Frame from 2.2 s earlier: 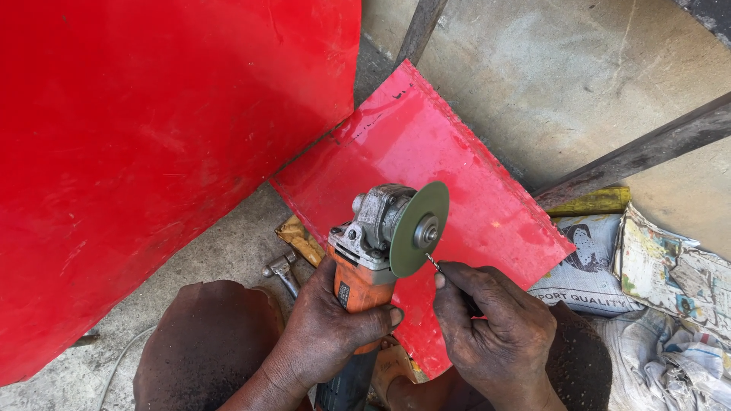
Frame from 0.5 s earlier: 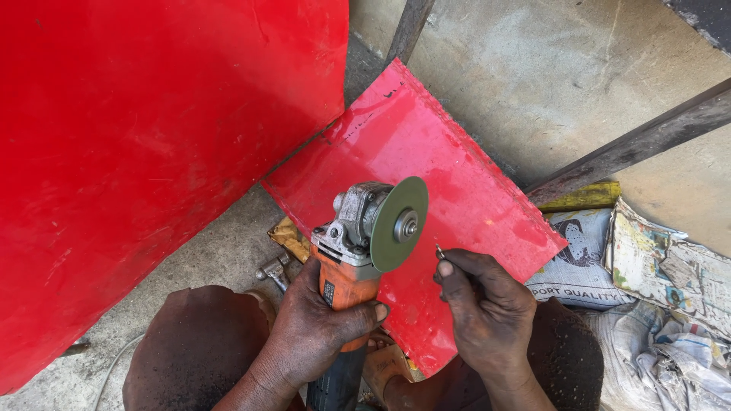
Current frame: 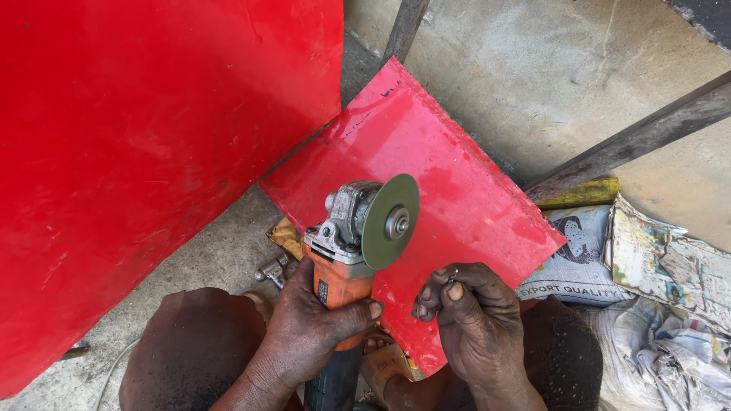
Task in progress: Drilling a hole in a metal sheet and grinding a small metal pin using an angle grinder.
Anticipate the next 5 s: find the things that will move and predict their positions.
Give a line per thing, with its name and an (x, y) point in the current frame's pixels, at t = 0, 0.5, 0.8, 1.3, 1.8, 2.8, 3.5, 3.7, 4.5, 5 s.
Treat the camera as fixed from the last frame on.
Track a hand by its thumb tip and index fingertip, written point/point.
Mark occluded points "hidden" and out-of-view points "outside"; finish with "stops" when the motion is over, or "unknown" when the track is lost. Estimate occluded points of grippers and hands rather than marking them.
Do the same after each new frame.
small metal drill bit: (452, 277) (446, 275) (440, 271) (412, 266) (408, 260) (411, 256) (432, 241) (455, 266) (452, 274) (409, 255)
right hand: (454, 291)/(446, 278) (451, 291)/(445, 277) (448, 287)/(433, 278) (426, 285)/(413, 282) (422, 278)/(411, 278) (424, 278)/(413, 271) (440, 261)/(429, 253) (456, 279)/(441, 271) (455, 287)/(438, 282) (420, 275)/(409, 270)

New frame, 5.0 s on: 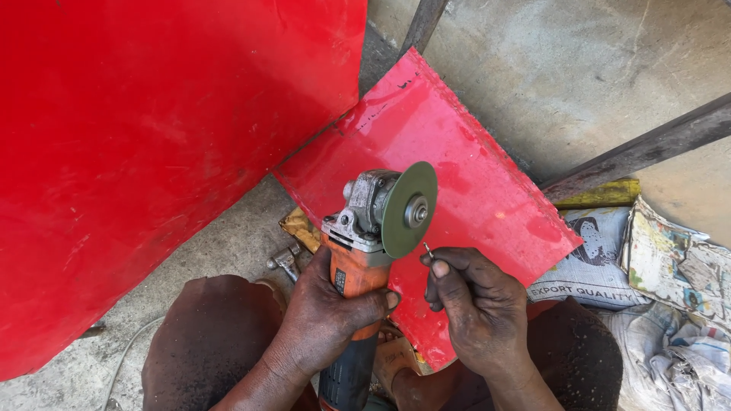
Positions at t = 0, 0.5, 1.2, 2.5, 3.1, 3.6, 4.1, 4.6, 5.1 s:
small metal drill bit: (428, 250) (422, 242) (424, 239) (472, 266) (430, 248) (413, 240) (417, 238) (443, 221) (487, 268)
right hand: (439, 270)/(428, 265) (434, 266)/(426, 257) (436, 262)/(431, 250) (474, 277)/(455, 264) (440, 268)/(432, 259) (427, 261)/(421, 252) (434, 260)/(427, 249) (455, 241)/(450, 229) (491, 279)/(469, 267)

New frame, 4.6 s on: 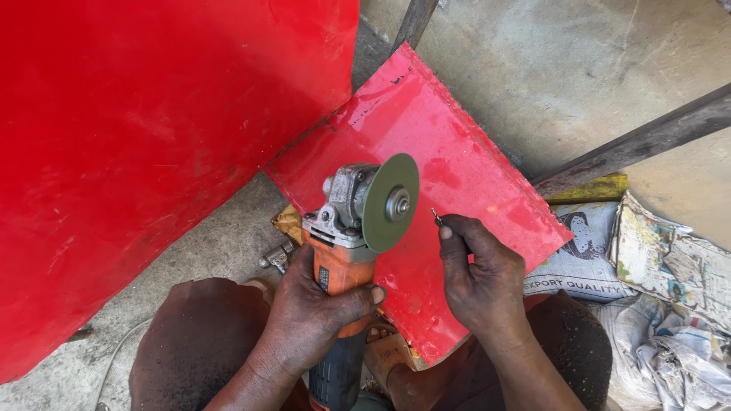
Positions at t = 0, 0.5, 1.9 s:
small metal drill bit: (436, 217) (480, 263) (455, 252)
right hand: (448, 237)/(443, 225) (484, 273)/(462, 262) (459, 269)/(450, 254)

